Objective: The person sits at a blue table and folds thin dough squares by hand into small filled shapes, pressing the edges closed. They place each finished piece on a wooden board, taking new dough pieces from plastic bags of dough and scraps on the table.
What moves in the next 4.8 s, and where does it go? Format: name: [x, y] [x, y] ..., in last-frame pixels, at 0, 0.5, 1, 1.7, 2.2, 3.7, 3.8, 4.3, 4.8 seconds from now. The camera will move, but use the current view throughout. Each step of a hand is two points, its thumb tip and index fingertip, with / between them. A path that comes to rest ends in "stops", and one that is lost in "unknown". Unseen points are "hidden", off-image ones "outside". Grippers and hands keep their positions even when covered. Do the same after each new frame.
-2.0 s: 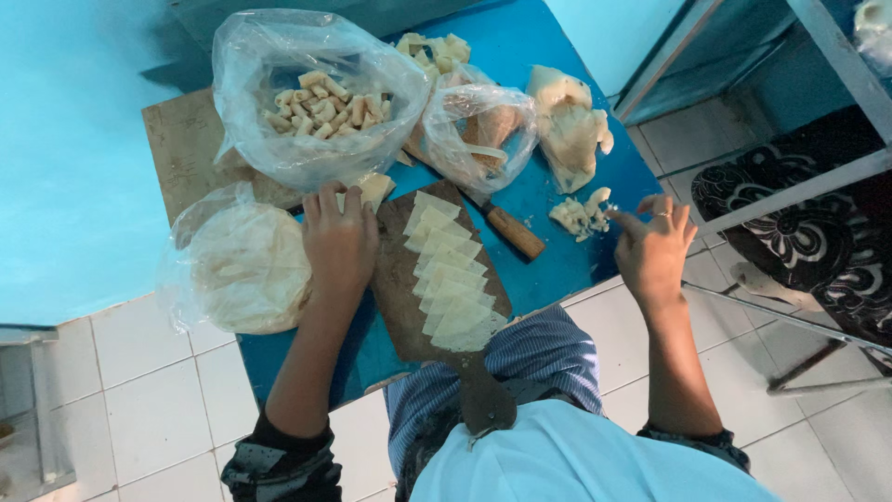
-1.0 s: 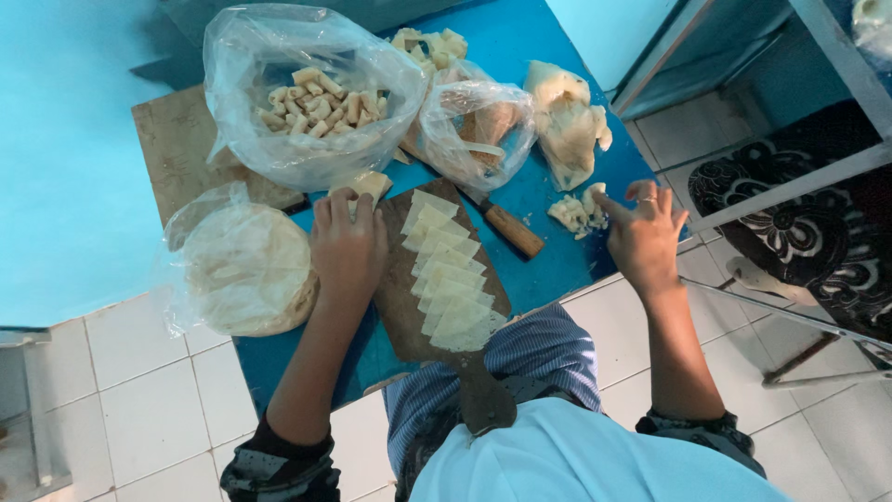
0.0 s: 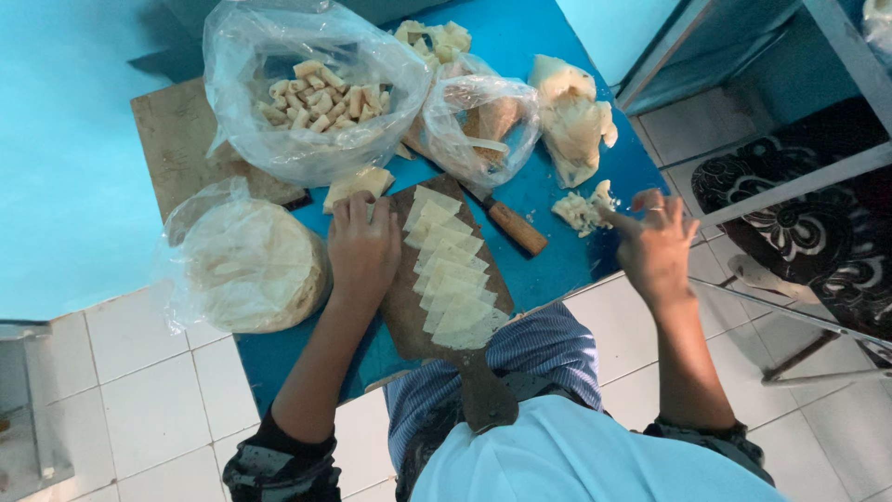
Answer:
left hand: [394, 220]/[385, 204] [401, 222]/[390, 204] [406, 223]/[394, 204] [406, 221]/[395, 206] [408, 220]/[398, 204] [460, 315]/[457, 215] stops
right hand: [638, 235]/[606, 212] [631, 233]/[607, 218] [636, 227]/[611, 206] [632, 223]/[606, 208] [631, 216]/[602, 198] [514, 308]/[474, 293] [515, 307]/[473, 296] [517, 296]/[473, 280] [512, 289]/[466, 276]

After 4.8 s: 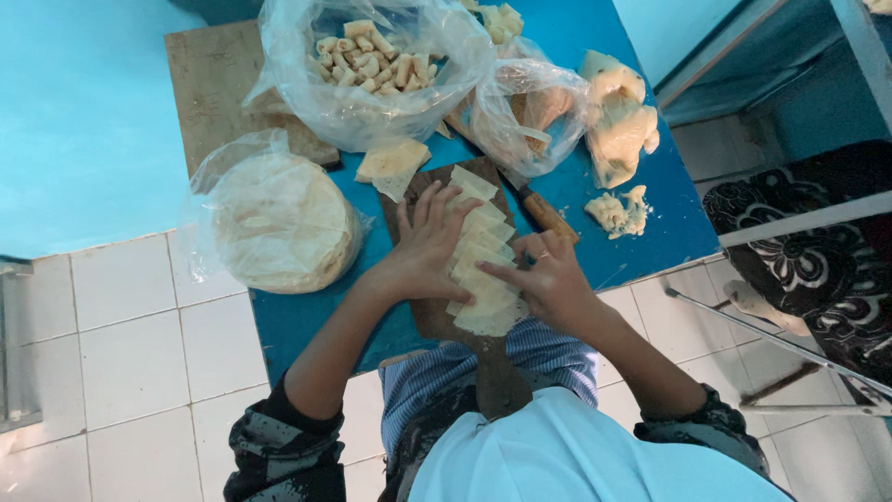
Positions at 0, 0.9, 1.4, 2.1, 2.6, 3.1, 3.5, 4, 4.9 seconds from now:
left hand: [469, 305]/[478, 202] [468, 304]/[475, 203] [465, 304]/[472, 203] [470, 289]/[468, 195] [466, 272]/[462, 191] stops
right hand: [524, 284]/[481, 264] [511, 290]/[476, 263] [555, 248]/[541, 232] [591, 247]/[562, 224] [504, 268]/[476, 240] [508, 260]/[471, 230] [624, 249]/[601, 211] [595, 241]/[568, 220] [522, 240]/[493, 220]

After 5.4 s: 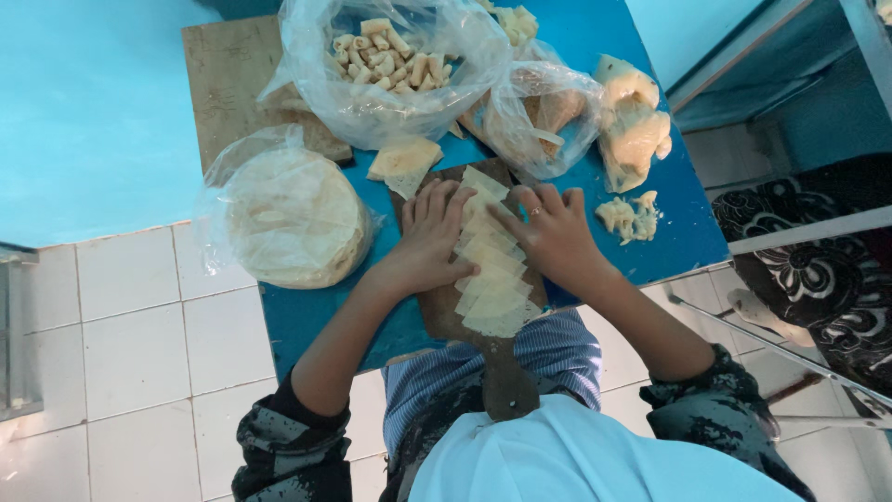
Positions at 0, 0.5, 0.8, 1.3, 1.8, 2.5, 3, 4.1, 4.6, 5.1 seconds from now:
right hand: [519, 227]/[489, 202] [517, 225]/[485, 196] [518, 222]/[490, 195] [529, 225]/[480, 193] [529, 222]/[481, 195] [529, 214]/[496, 181] [524, 214]/[480, 187] [509, 199]/[479, 165] [550, 166]/[540, 145] [547, 135]/[551, 115]

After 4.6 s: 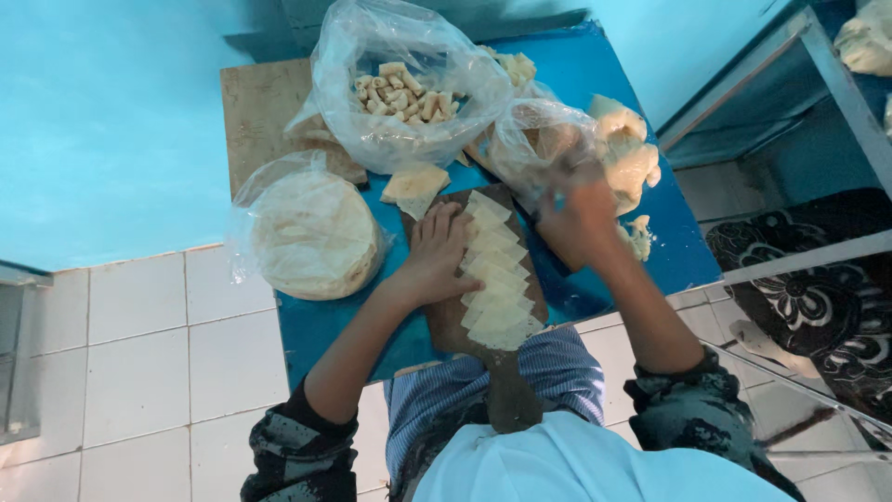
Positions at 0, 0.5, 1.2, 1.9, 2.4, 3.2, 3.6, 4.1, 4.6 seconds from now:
small white plastic spoon: hidden hidden [544, 148] [540, 152] [575, 149] [517, 301] [516, 299] stops
left hand: [479, 286]/[467, 211] [482, 282]/[467, 203] [486, 274]/[467, 203] [479, 272]/[463, 202] [475, 259]/[461, 197] [458, 336]/[446, 313] [465, 327]/[458, 321] [464, 321]/[451, 317] [460, 323]/[454, 312]
right hand: [550, 195]/[541, 175] [547, 167]/[551, 149] [555, 145]/[574, 127] [542, 147]/[560, 130] [610, 140]/[635, 127] [556, 295]/[582, 286] [556, 296]/[582, 290] stops

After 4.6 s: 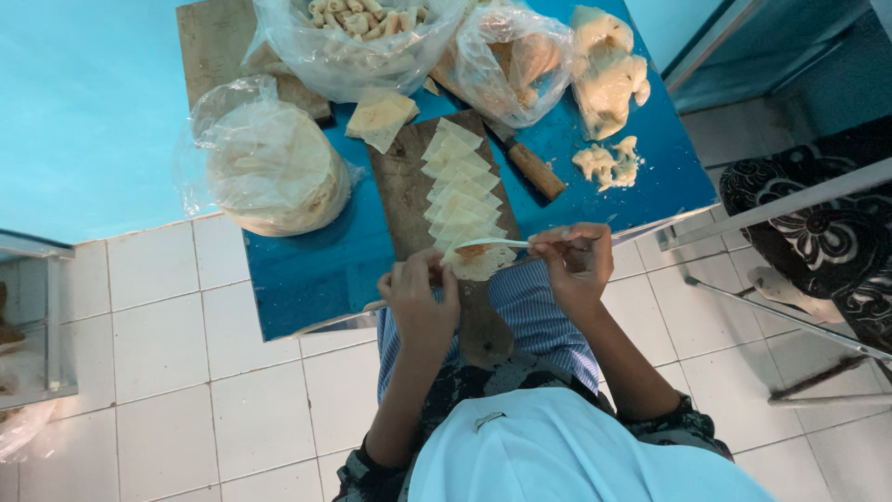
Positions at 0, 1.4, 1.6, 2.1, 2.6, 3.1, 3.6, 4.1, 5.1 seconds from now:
small white plastic spoon: [493, 243] [570, 106] [536, 77] [513, 89] stops
left hand: [447, 268]/[439, 257] [452, 258]/[446, 245] [454, 260]/[447, 246] [461, 258]/[455, 241] [465, 260]/[462, 241] [465, 262]/[464, 251] [466, 280]/[466, 258] [463, 265]/[464, 258] [457, 256]/[459, 250]
right hand: [540, 240]/[565, 231] [619, 103]/[654, 92] [569, 85]/[595, 43] [496, 262]/[518, 230] [491, 255]/[505, 226] [481, 270]/[486, 245] [484, 275]/[481, 250] [481, 259]/[487, 228] [483, 252]/[475, 219]

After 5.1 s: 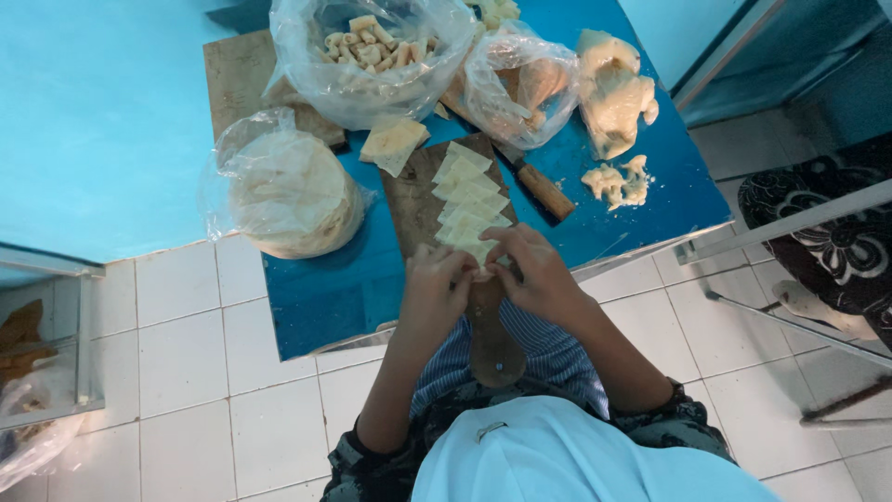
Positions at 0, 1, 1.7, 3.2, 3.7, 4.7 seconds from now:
small white plastic spoon: [523, 113] [523, 113] [523, 113] hidden [538, 89] [491, 249]
thin pale dough square: [481, 275] [475, 251] [482, 256] hidden hidden hidden
thin pale dough square: [474, 248] [474, 248] [474, 248] [474, 248] [474, 248] [483, 266]
left hand: [469, 274]/[471, 268] [463, 245]/[454, 225] [481, 255]/[448, 217] [462, 264]/[455, 254] [462, 265]/[452, 249] [454, 263]/[446, 253]
right hand: [495, 270]/[487, 238] [490, 264]/[481, 235] [492, 256]/[485, 211] [526, 78]/[523, 68] [548, 84]/[562, 60] [538, 251]/[556, 238]

